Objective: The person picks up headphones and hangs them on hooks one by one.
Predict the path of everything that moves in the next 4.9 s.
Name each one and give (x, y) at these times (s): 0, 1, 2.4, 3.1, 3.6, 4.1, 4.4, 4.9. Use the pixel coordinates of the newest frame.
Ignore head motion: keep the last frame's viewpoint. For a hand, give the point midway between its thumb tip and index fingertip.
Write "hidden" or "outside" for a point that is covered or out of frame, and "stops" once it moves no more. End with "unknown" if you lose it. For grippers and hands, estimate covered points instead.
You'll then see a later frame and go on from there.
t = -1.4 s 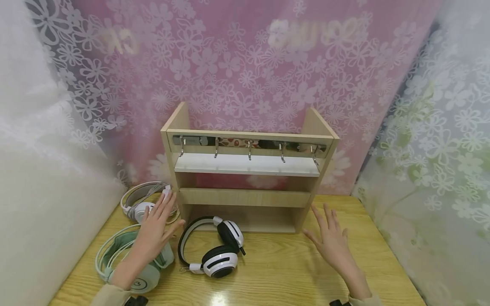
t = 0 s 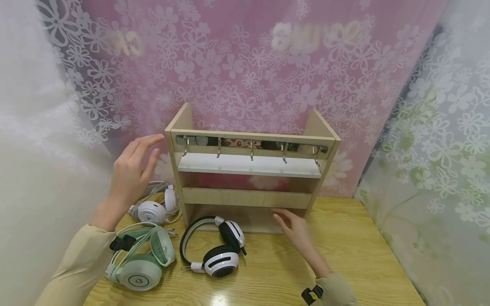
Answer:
black and white headphones: (216, 247) (216, 247) (216, 247) (217, 248) (219, 250) (220, 251) (223, 252) (231, 257)
left hand: (166, 143) (183, 138) stops
right hand: (278, 213) (256, 214) (228, 214) (228, 219) (231, 222) (229, 222) (233, 222) (238, 223)

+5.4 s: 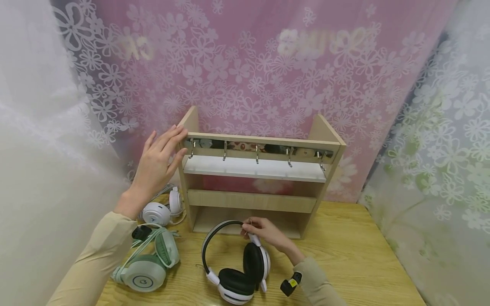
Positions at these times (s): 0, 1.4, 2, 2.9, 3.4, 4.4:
black and white headphones: (237, 262) (239, 261) (239, 258) (241, 252) (244, 247) (257, 235)
right hand: (248, 227) (253, 226) (256, 226) (264, 224) (270, 221) (286, 212)

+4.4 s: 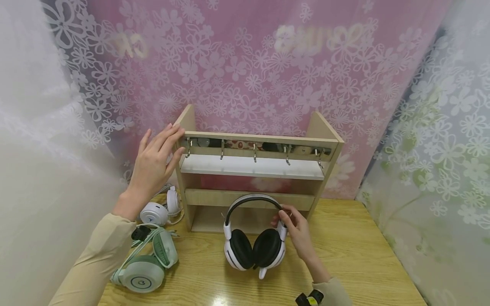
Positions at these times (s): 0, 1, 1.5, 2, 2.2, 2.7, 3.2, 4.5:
black and white headphones: (255, 234) (267, 224) (274, 223) (279, 220) (282, 219) (289, 217) (296, 215) (307, 210)
right hand: (284, 210) (297, 204) (305, 202) (311, 200) (314, 200) (321, 199) (329, 198) (343, 191)

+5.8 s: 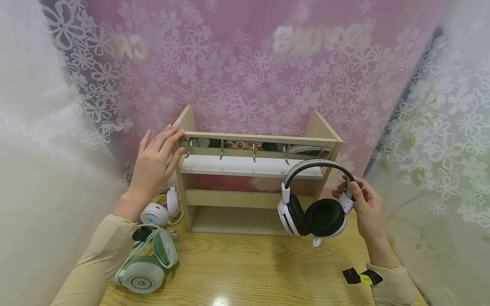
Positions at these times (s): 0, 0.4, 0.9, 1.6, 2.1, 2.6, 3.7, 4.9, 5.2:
right hand: (350, 182) (348, 183) (347, 183) (347, 179) (347, 179) (349, 179) (350, 179) (369, 165) (361, 160)

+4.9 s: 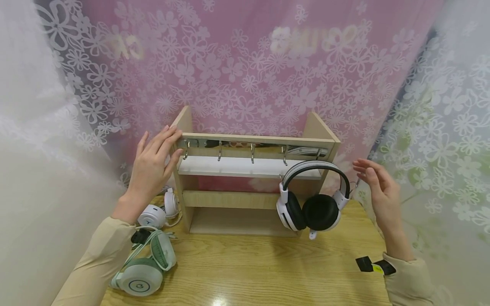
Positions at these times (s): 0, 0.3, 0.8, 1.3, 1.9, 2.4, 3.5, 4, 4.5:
right hand: (366, 165) (359, 160) (344, 153) (327, 151) stops

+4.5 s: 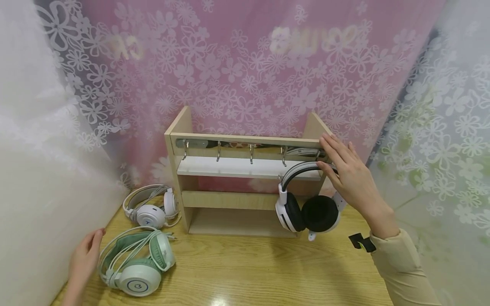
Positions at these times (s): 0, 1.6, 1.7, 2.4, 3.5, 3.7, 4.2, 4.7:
mint green headphones: (138, 261) (137, 261) (138, 260) (140, 257) (148, 255) (150, 255) (155, 253) (156, 253)
left hand: (108, 230) (108, 256) (108, 253) (108, 246) (120, 238) (125, 236) (134, 227) (136, 226)

